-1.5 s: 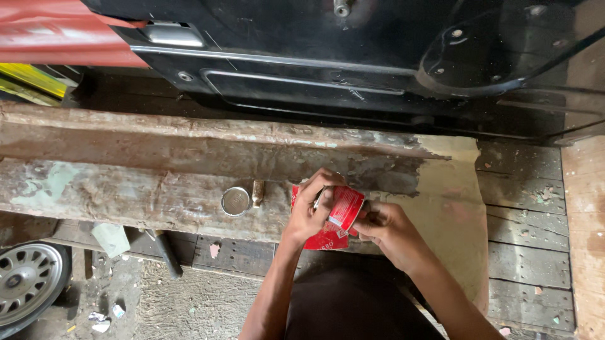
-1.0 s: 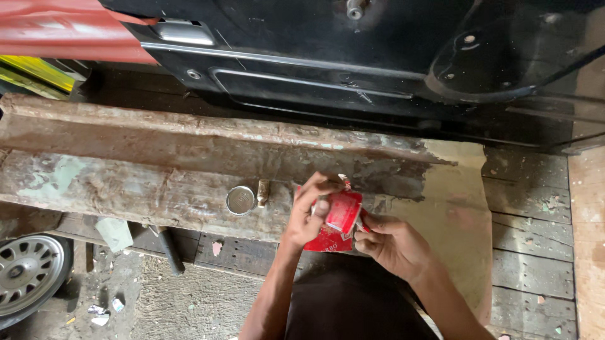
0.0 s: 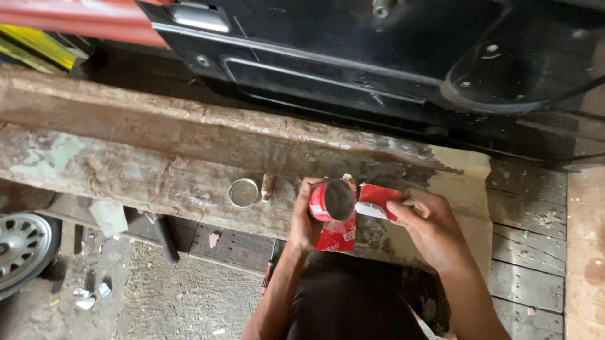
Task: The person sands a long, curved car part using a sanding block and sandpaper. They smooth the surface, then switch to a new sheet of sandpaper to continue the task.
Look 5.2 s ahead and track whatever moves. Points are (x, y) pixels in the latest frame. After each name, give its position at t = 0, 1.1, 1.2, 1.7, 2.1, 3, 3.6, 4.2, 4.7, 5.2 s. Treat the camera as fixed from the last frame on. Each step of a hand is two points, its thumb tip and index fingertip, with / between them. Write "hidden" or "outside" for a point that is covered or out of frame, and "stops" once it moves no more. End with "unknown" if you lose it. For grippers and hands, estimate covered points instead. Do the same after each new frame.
small red tin of putty: (332, 201) (278, 212) (280, 210) (282, 211) (278, 212) (266, 221) stops
small red putty spreader: (378, 201) (337, 203) (338, 203) (337, 205) (338, 205) (341, 201) (344, 204) (355, 213) (371, 218) (357, 221)
left hand: (304, 182)/(324, 181) (302, 226)/(279, 195) (301, 223)/(281, 192) (303, 220)/(277, 191) (295, 219)/(269, 190) (277, 232)/(270, 230) (308, 235)/(307, 231) (312, 230)/(314, 217) (310, 229)/(328, 213) (310, 233)/(322, 214)
right hand: (393, 205)/(387, 205) (344, 202)/(347, 199) (345, 203)/(348, 198) (344, 204)/(347, 199) (345, 204)/(350, 199) (347, 200)/(350, 195) (350, 204)/(354, 198) (364, 216)/(369, 214) (382, 225)/(388, 216) (371, 229)/(381, 234)

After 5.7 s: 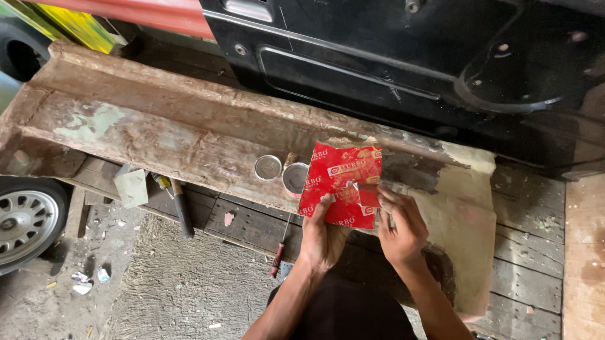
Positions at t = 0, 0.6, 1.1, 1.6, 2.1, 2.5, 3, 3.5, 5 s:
small red putty spreader: (367, 195) (361, 196) (367, 198) (376, 200) (385, 203) (406, 191) (408, 194) (394, 196) (380, 206)
left hand: (325, 195)/(336, 182) (323, 201)/(330, 188) (322, 200)/(331, 186) (322, 199)/(331, 187) (318, 197)/(325, 182) (316, 190)/(309, 179) (313, 191)/(308, 176) (321, 196)/(308, 175) (328, 196)/(316, 173)
right hand: (382, 202)/(382, 198) (373, 207)/(374, 199) (379, 212)/(380, 202) (389, 219)/(386, 205) (401, 214)/(398, 202) (412, 200)/(416, 195) (408, 204)/(411, 201) (400, 203)/(401, 196) (382, 212)/(383, 207)

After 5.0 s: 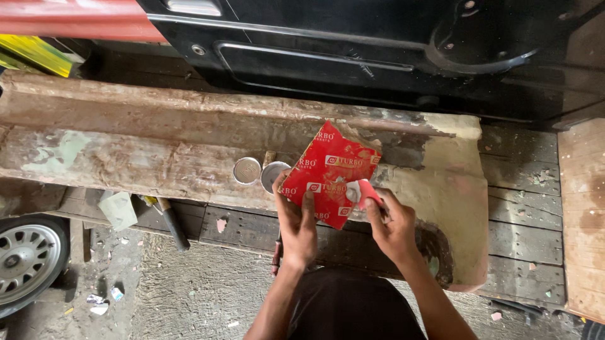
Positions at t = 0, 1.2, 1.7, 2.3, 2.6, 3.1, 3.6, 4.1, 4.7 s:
small red putty spreader: (365, 194) (358, 180) (348, 196) (379, 175) (376, 176) (369, 184) (369, 193) (369, 200) (388, 195)
left hand: (308, 192)/(292, 170) (316, 199)/(297, 176) (314, 197)/(295, 176) (314, 198)/(296, 178) (325, 200)/(303, 184) (325, 202)/(302, 183) (311, 195)/(320, 180) (306, 197)/(312, 182) (291, 190)/(292, 174)
right hand: (368, 199)/(368, 193) (365, 190)/(368, 184) (360, 205)/(359, 201) (391, 183)/(393, 173) (387, 184)/(387, 173) (383, 186)/(383, 171) (378, 185)/(376, 184) (375, 189)/(368, 184) (403, 199)/(412, 198)

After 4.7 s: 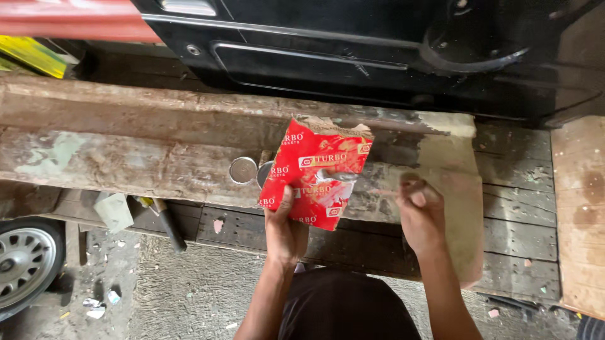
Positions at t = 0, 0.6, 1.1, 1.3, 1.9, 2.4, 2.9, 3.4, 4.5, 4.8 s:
small red putty spreader: (383, 193) (372, 225) (376, 207) (382, 207) (384, 203) (386, 199) (378, 206) (371, 198) (357, 190) (382, 189)
red TURBO cardboard piece: (317, 172) (316, 176) (337, 185) (341, 185) (352, 197) (316, 187) (310, 186) (314, 189) (308, 189) (308, 188)
left hand: (286, 188)/(287, 173) (284, 193)/(287, 176) (302, 200)/(309, 182) (309, 204)/(313, 188) (313, 211)/(317, 192) (287, 204)/(286, 186) (282, 204)/(283, 187) (286, 206)/(289, 187) stops
right hand: (398, 197)/(407, 196) (381, 230)/(395, 223) (375, 201)/(374, 182) (375, 201)/(374, 175) (368, 198)/(364, 180) (397, 203)/(407, 198) (390, 218)/(398, 210) (386, 213)/(398, 203) (354, 188)/(360, 179) (383, 195)/(382, 192)

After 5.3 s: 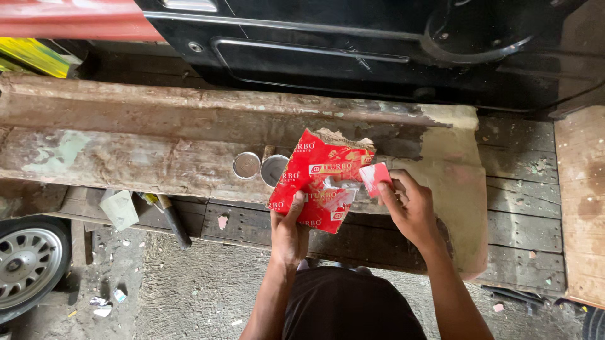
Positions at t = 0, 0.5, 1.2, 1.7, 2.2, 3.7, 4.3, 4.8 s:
small red putty spreader: (375, 178) (375, 174) (360, 188) (364, 180) (350, 173) (350, 184) (346, 181) (341, 180)
red TURBO cardboard piece: (320, 179) (320, 179) (319, 176) (323, 175) (330, 178) (335, 185) (329, 186) (328, 188)
left hand: (299, 195)/(299, 180) (296, 194)/(298, 180) (302, 193)/(304, 180) (303, 189)/(305, 176) (309, 190)/(314, 178) (303, 189)/(316, 181) (302, 193)/(317, 186) (308, 199)/(321, 202)
right hand: (380, 186)/(381, 182) (381, 184)/(380, 178) (365, 193)/(369, 196) (371, 186)/(372, 190) (356, 180)/(354, 175) (358, 189)/(365, 187) (356, 195)/(355, 184) (353, 201)/(347, 179)

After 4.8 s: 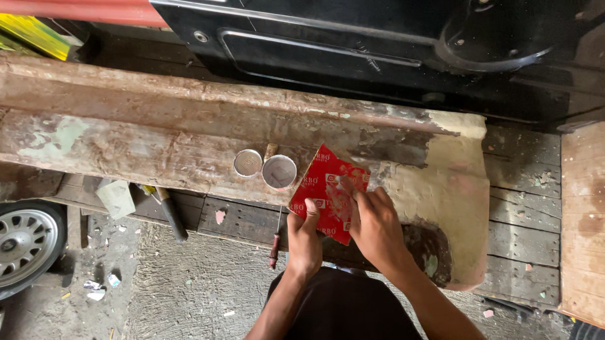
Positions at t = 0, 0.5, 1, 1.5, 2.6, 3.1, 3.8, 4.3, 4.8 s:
small red putty spreader: (344, 186) (332, 187) (348, 186) (365, 185) (384, 196) (383, 204) (382, 203) (372, 202) (397, 179)
red TURBO cardboard piece: (330, 193) (324, 183) (317, 183) (318, 187) (333, 183) (344, 183) (344, 183) (334, 185) (317, 183)
left hand: (308, 203)/(321, 206) (319, 201)/(332, 199) (329, 204)/(327, 188) (286, 192)/(300, 180) (286, 192)/(311, 178) (316, 201)/(327, 186) (317, 209)/(322, 194) (307, 212)/(312, 194) (286, 207)/(288, 184)
right hand: (355, 208)/(350, 185) (345, 206)/(342, 195) (332, 207)/(335, 210) (380, 190)/(376, 194) (385, 198)/(385, 183) (379, 201)/(372, 179) (379, 200)/(373, 172) (366, 196)/(367, 169) (409, 173)/(404, 171)

